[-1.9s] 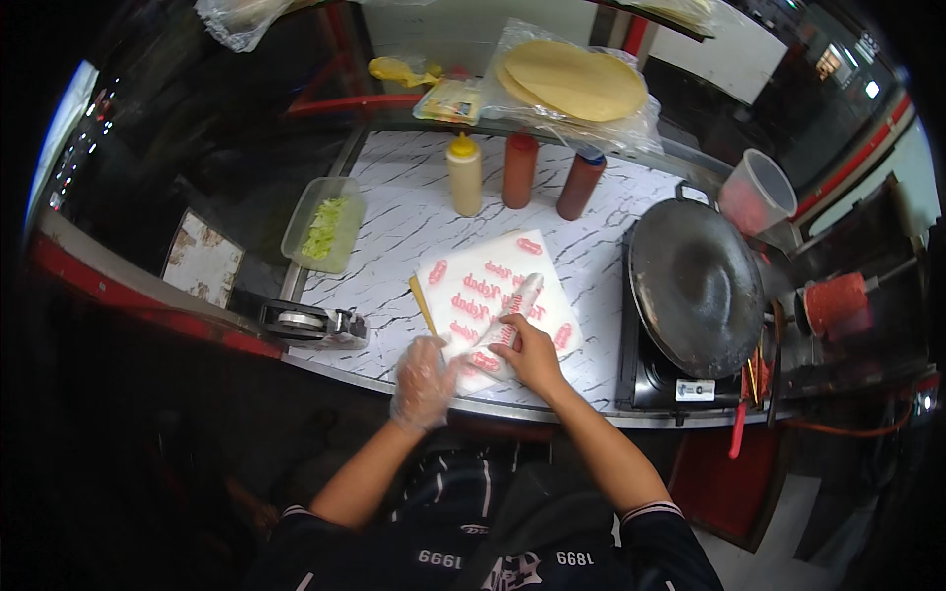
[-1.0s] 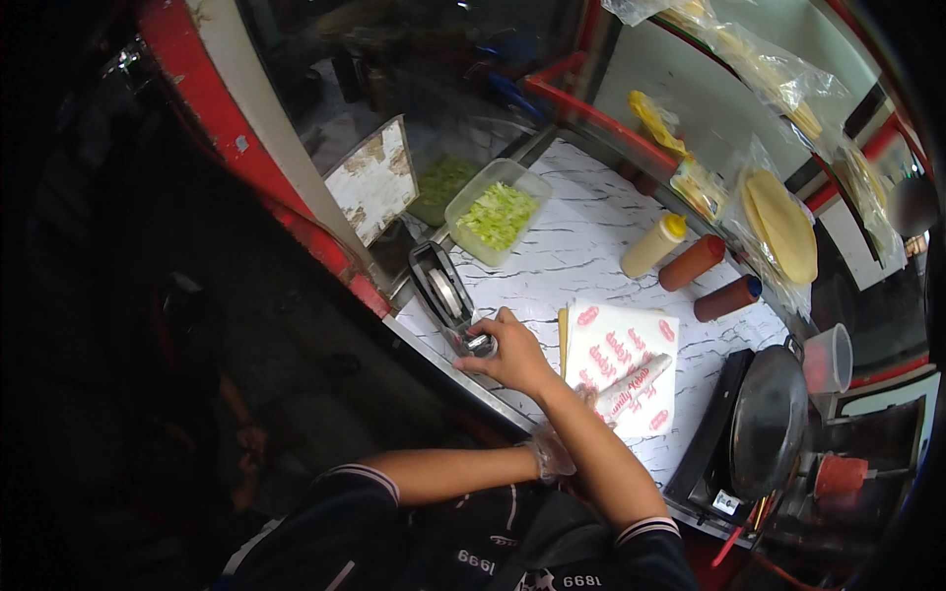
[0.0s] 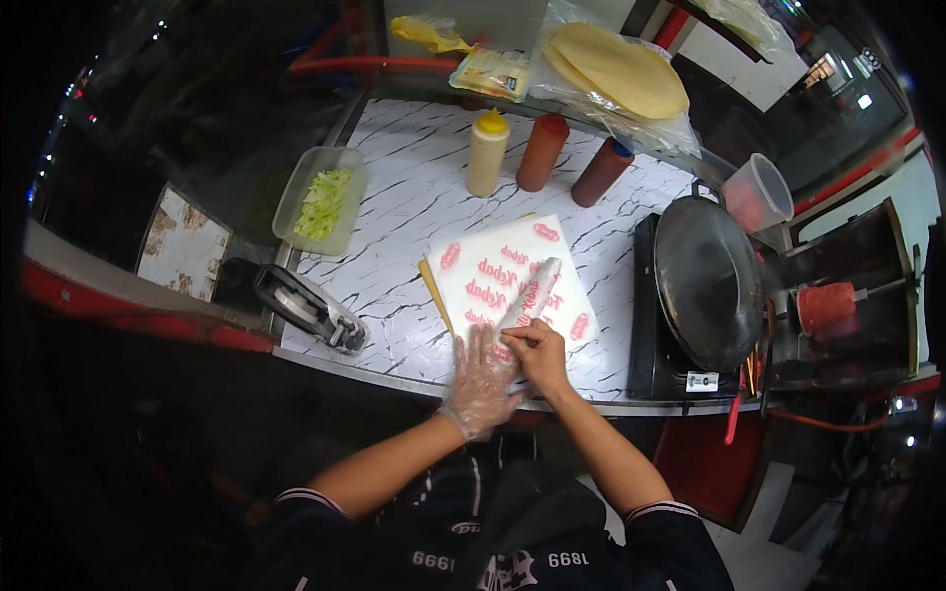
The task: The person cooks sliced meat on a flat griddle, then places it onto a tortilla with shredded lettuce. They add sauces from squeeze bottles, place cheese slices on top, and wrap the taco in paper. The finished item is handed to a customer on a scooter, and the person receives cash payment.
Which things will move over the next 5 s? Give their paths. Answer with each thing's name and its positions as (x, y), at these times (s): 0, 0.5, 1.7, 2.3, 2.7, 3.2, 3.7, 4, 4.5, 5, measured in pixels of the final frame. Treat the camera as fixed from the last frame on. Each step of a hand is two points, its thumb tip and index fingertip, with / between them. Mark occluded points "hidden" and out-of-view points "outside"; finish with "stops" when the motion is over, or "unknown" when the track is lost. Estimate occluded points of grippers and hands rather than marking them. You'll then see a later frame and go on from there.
paper-wrapped kebab: (529, 301) (528, 297) hidden (520, 320) stops
packet of cheese slices: (491, 72) (491, 72) (491, 72) (491, 72) (491, 72) (489, 98) (611, 64) stops
left hand: (521, 393)/(520, 347) (524, 388)/(524, 341) (519, 389)/(525, 347) (341, 261)/(417, 248) (295, 74)/(353, 44) (366, 5)/outside (489, 26)/(516, 46) (395, 289)/(410, 249) (324, 357)/(328, 324) (384, 480)/(385, 456)
right hand: (503, 341)/(507, 326) (510, 306)/(537, 304) (504, 277)/(502, 280) (502, 227)/(505, 224) (447, 108)/(446, 65) (500, 139)/(488, 113) (625, 98)/(622, 66) (313, 26)/outside unknown

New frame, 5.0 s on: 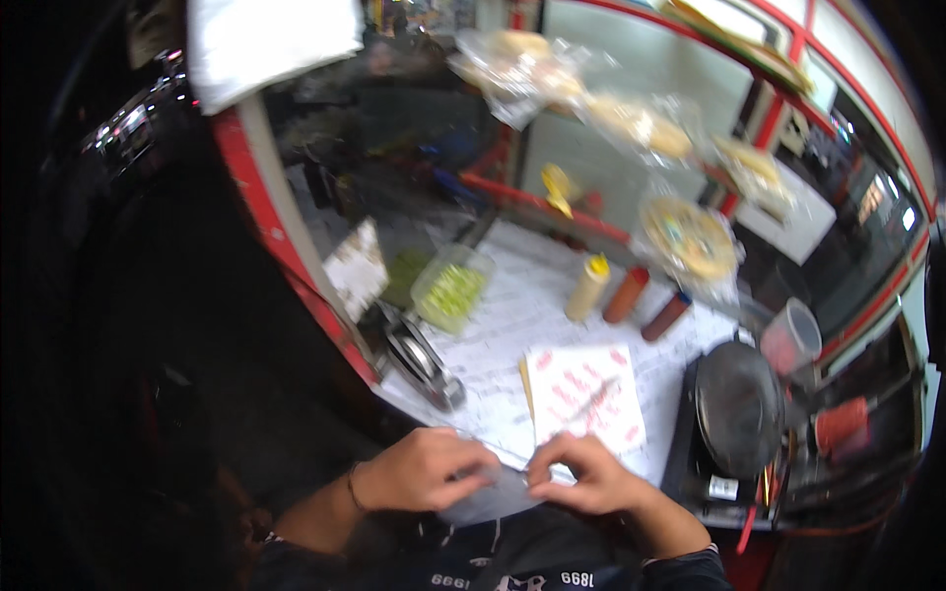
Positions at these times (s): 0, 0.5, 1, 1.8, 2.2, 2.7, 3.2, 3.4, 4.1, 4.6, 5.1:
paper-wrapped kebab: (591, 408) (591, 408) (591, 408) (585, 421) (615, 483) (583, 444) (571, 404) (569, 402) (568, 406) (574, 409) (610, 333)
thin translucent carrier bag: (492, 495) (526, 441) (543, 476) (571, 363) (577, 373) (586, 388) (573, 379) (574, 379) (577, 379) (574, 386) (612, 330)
left hand: (486, 481)/(496, 462) (483, 418)/(477, 408) (506, 462)/(498, 455) (540, 351)/(537, 351) (547, 376)/(542, 372) (563, 382)/(565, 370) (546, 402)/(543, 392) (552, 400)/(546, 391) (559, 399)/(554, 394) (542, 428)/(543, 406) (595, 330)/(594, 312)
right hand: (545, 482)/(536, 456) (534, 499)/(529, 461) (560, 466)/(541, 465) (572, 436)/(603, 396) (609, 498)/(617, 451) (576, 449)/(585, 412) (566, 427)/(587, 400) (570, 423)/(590, 401) (557, 425)/(571, 399) (597, 413)/(601, 412) (641, 332)/(639, 335)

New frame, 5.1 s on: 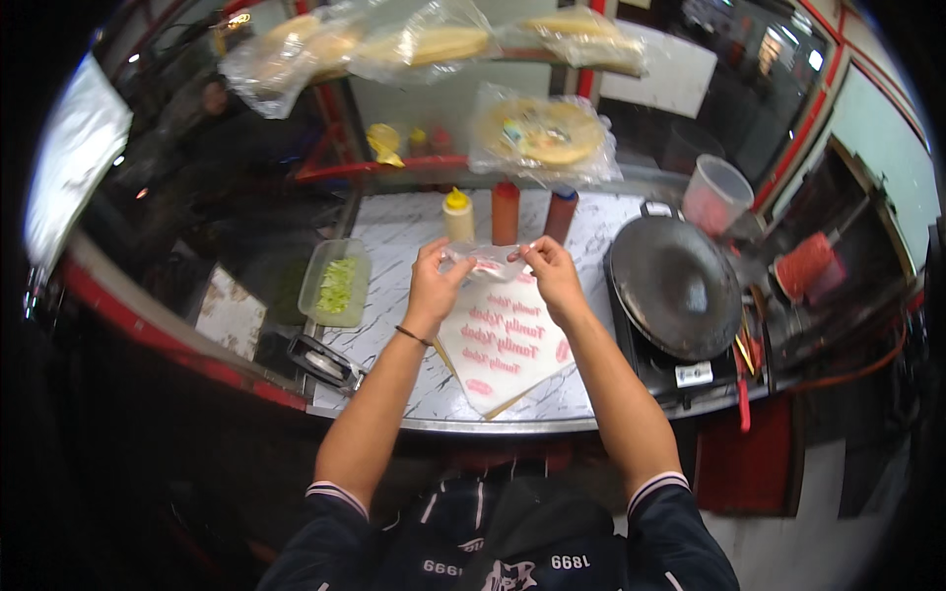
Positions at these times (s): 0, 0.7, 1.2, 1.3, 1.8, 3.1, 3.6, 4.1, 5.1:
paper-wrapped kebab: (489, 267) (290, 481) (215, 396) (207, 385) (215, 340) (217, 262) hidden hidden hidden
thin translucent carrier bag: (489, 263) hidden (119, 523) (118, 494) (141, 384) (131, 282) (124, 286) (124, 286) hidden
pale blue banknote: hidden hidden hidden hidden hidden (196, 245) (207, 226) (179, 227) (592, 465)
left hand: (469, 271)/(465, 253) (295, 538)/(267, 500) (338, 573)/(325, 558) (327, 580)/(315, 565) (303, 584)/(298, 572) (323, 579)/(321, 570) (348, 584)/(343, 576) outside/(357, 582) (371, 522)/(375, 510)
right hand: (521, 252)/(523, 256) (268, 440)/(245, 418) (200, 356)/(182, 336) (193, 341)/(176, 320) (196, 282)/(200, 276) (209, 253)/(213, 256) (215, 235)/(223, 226) (181, 246)/(194, 225) (578, 457)/(575, 449)

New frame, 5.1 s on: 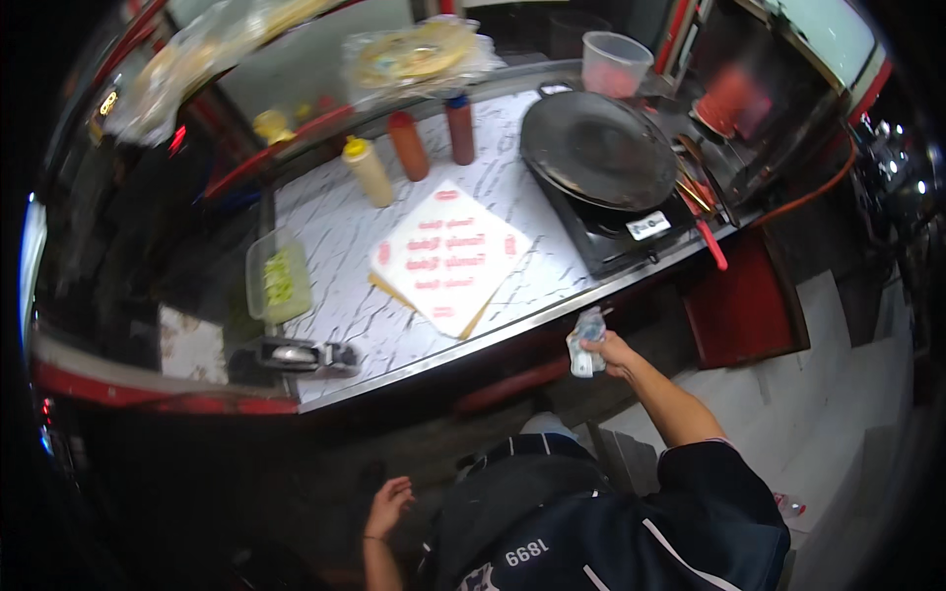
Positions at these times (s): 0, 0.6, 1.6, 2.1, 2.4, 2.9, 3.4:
pale blue banknote: (587, 343) (627, 363) (585, 349) (589, 349) (589, 349) (589, 349) hidden
left hand: (407, 490)/(406, 477) (538, 411)/(536, 396) (454, 492)/(452, 488) (453, 478)/(450, 473) (466, 468)/(464, 462) (549, 492)/(555, 457) outside/(710, 576)
right hand: (572, 345)/(566, 338) (604, 376)/(599, 369) (586, 347)/(588, 345) (594, 342)/(597, 341) (636, 345)/(634, 332) (634, 395)/(609, 405) (590, 427)/(580, 427)

